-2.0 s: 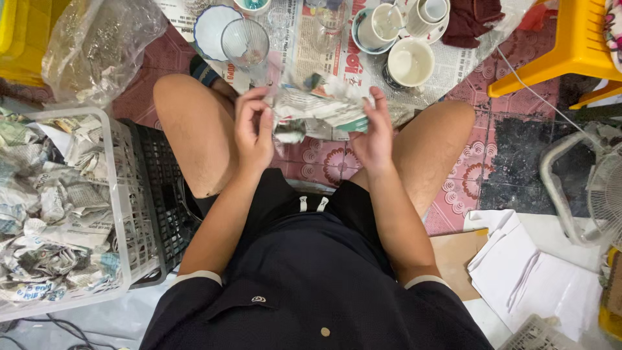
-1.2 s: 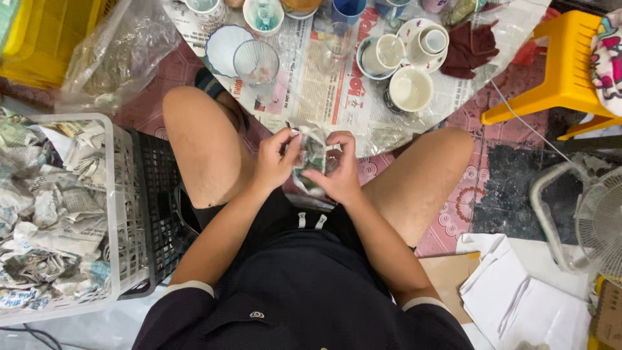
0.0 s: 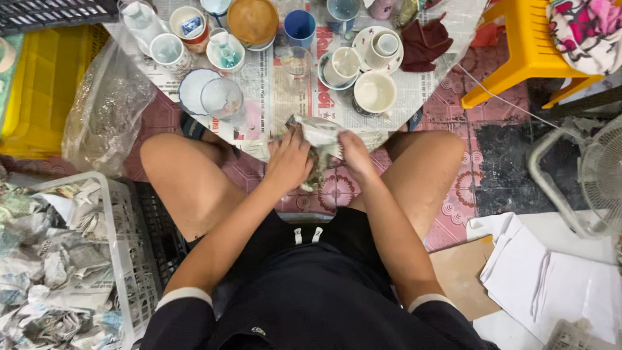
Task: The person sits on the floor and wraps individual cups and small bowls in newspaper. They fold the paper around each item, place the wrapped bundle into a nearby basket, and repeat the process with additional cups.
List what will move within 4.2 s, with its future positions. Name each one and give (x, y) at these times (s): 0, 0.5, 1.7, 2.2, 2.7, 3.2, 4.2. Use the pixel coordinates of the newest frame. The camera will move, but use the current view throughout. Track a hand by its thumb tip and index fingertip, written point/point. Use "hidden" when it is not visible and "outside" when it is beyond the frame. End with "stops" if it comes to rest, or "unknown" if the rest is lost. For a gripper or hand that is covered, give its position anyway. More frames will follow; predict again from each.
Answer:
newspaper sheet with colorful pictures: (316, 146) (310, 150) (305, 148) (306, 150) (303, 144) (297, 141) (296, 147)
left hand: (314, 161)/(310, 143) (315, 173)/(308, 151) (313, 164)/(311, 133) (268, 122)/(274, 117) outside outside outside
right hand: (341, 135)/(335, 139) (331, 145)/(331, 119) (317, 139)/(314, 119) (293, 151)/(308, 116) (289, 151)/(304, 114) (285, 147)/(296, 113) (290, 149)/(295, 116)

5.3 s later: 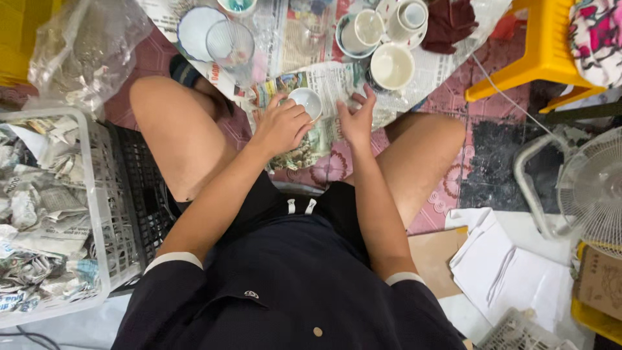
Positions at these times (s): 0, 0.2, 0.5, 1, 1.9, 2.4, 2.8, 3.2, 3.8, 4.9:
newspaper sheet with colorful pictures: (311, 119) (306, 127) (304, 127) (301, 136) (303, 137) (307, 136) (305, 136) (306, 134) (305, 126) (304, 142)
small cup with white interior and brown exterior: (304, 104) (309, 106) (312, 109) (313, 110) (318, 117) (318, 115) (318, 113) (315, 111) (307, 105) (306, 114)
left hand: (310, 127)/(305, 122) (311, 129)/(309, 124) (310, 131)/(311, 127) (303, 112)/(299, 111) (307, 106)/(300, 102) (313, 120)/(311, 113) (304, 103)/(308, 98) (310, 100)/(314, 81) (296, 95)/(303, 83) (298, 105)/(296, 98)
right hand: (341, 105)/(365, 89) (338, 104)/(357, 90) (340, 103)/(342, 98) (319, 115)/(322, 111) (335, 121)/(325, 108) (323, 109)/(330, 101) (319, 106)/(324, 91) (318, 104)/(324, 92) (335, 114)/(339, 116) (323, 168)/(307, 116)

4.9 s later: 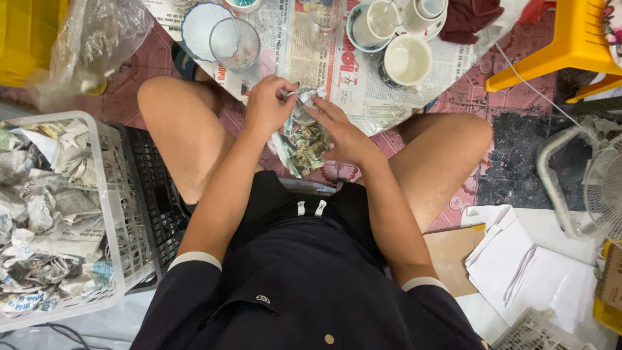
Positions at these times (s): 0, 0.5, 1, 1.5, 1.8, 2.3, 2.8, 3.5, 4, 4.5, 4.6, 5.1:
newspaper sheet with colorful pictures: (303, 134) (302, 129) (305, 125) (304, 118) (299, 119) (295, 108) (299, 108) (297, 109) (288, 112) (283, 111) (282, 108) (279, 107)
left hand: (295, 96)/(293, 88) (295, 94)/(292, 87) (297, 90)/(291, 93) (278, 153)/(274, 138) (301, 142)/(300, 144) (294, 100)/(289, 101) (282, 85)/(287, 89) (283, 105)/(280, 100) (279, 95)/(285, 89) (281, 271)/(290, 256) (267, 286)/(276, 268) (232, 307)/(245, 286)
right hand: (324, 160)/(304, 107) (327, 138)/(326, 130) (316, 105)/(318, 93) (324, 99)/(318, 86) (320, 101)/(316, 88) (311, 101)/(310, 88) (303, 104)/(309, 90) (302, 111)/(312, 97) (284, 118)/(291, 92) (279, 113)/(280, 93) (276, 110)/(279, 92) (273, 126)/(273, 92)

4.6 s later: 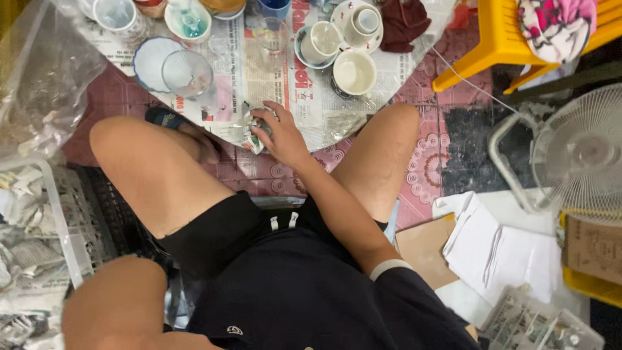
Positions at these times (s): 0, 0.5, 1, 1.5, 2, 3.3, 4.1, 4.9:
newspaper sheet with colorful pictures: (259, 129) (254, 129) (255, 126) (264, 123) (286, 61) (283, 78) (242, 77) outside
left hand: (257, 298)/(264, 279) (223, 322)/(236, 299) (225, 298)/(239, 274) (247, 157)/(249, 112) (291, 118)/(287, 75) (288, 100)/(286, 72) (235, 113)/(229, 71) outside
right hand: (253, 132)/(254, 114) (251, 147)/(248, 114) (247, 141)/(250, 110) (282, 142)/(279, 111) (304, 94)/(301, 43) (293, 95)/(314, 76) (259, 117)/(289, 85) (286, 97)/(296, 24)

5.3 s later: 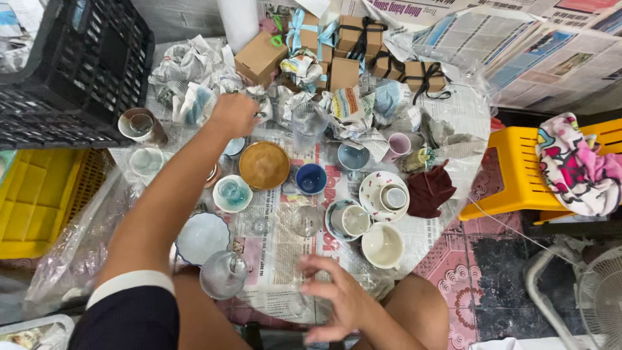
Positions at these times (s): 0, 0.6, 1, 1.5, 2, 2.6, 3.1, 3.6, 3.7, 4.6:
newspaper sheet with colorful pictures: (255, 105) (256, 93) (222, 146) hidden hidden hidden hidden hidden hidden hidden
white newspaper sheet with black text: hidden hidden hidden hidden outside outside outside (306, 343) outside outside
left hand: (257, 122)/(252, 117) (260, 121)/(257, 107) (221, 245)/(232, 233) outside outside outside outside outside outside/(268, 333) outside
right hand: (307, 340)/(306, 286) (293, 338)/(290, 286) (274, 349)/(274, 306) outside outside outside outside (327, 344)/(321, 334) (327, 336)/(321, 326) outside/(282, 349)

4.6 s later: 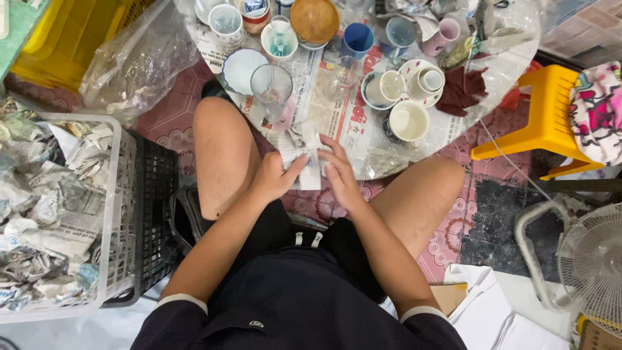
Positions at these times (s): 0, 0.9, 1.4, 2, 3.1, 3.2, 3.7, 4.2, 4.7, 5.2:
white newspaper sheet with black text: (301, 156) (322, 177) (302, 158) (326, 170) (325, 167) (322, 157) (307, 140) (319, 167) (323, 134) (332, 140)
left hand: (305, 159)/(306, 157) (309, 162)/(309, 152) (281, 144)/(287, 138) (309, 170)/(315, 152) (314, 179)/(312, 171) (311, 179)/(311, 172) (306, 165)/(303, 155) (310, 173)/(298, 168) (297, 147)/(294, 133) (293, 149)/(283, 138)
right hand: (324, 165)/(314, 152) (335, 165)/(341, 148) (330, 173)/(346, 128) (324, 186)/(326, 140) (332, 171)/(336, 147) (341, 166)/(337, 148) (359, 153)/(359, 155) (337, 171)/(345, 160) (372, 156)/(372, 154) (378, 162)/(384, 160)

